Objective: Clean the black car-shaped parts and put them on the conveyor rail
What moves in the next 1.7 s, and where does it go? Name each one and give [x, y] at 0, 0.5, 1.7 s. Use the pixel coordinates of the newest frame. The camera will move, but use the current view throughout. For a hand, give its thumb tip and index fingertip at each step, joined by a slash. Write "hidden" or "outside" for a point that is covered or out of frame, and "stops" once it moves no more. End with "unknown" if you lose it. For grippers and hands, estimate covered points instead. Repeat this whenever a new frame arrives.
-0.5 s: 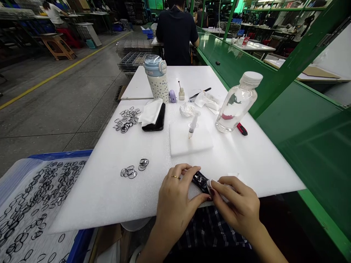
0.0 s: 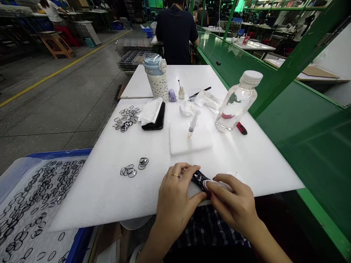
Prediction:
white wiping cloth: [218, 185] [246, 157] [241, 151]
left hand: [199, 190]/[199, 169] [207, 193]/[199, 168] [198, 179]/[207, 171]
right hand: [213, 191]/[206, 185] [241, 166]/[237, 156] [238, 174]/[233, 172]

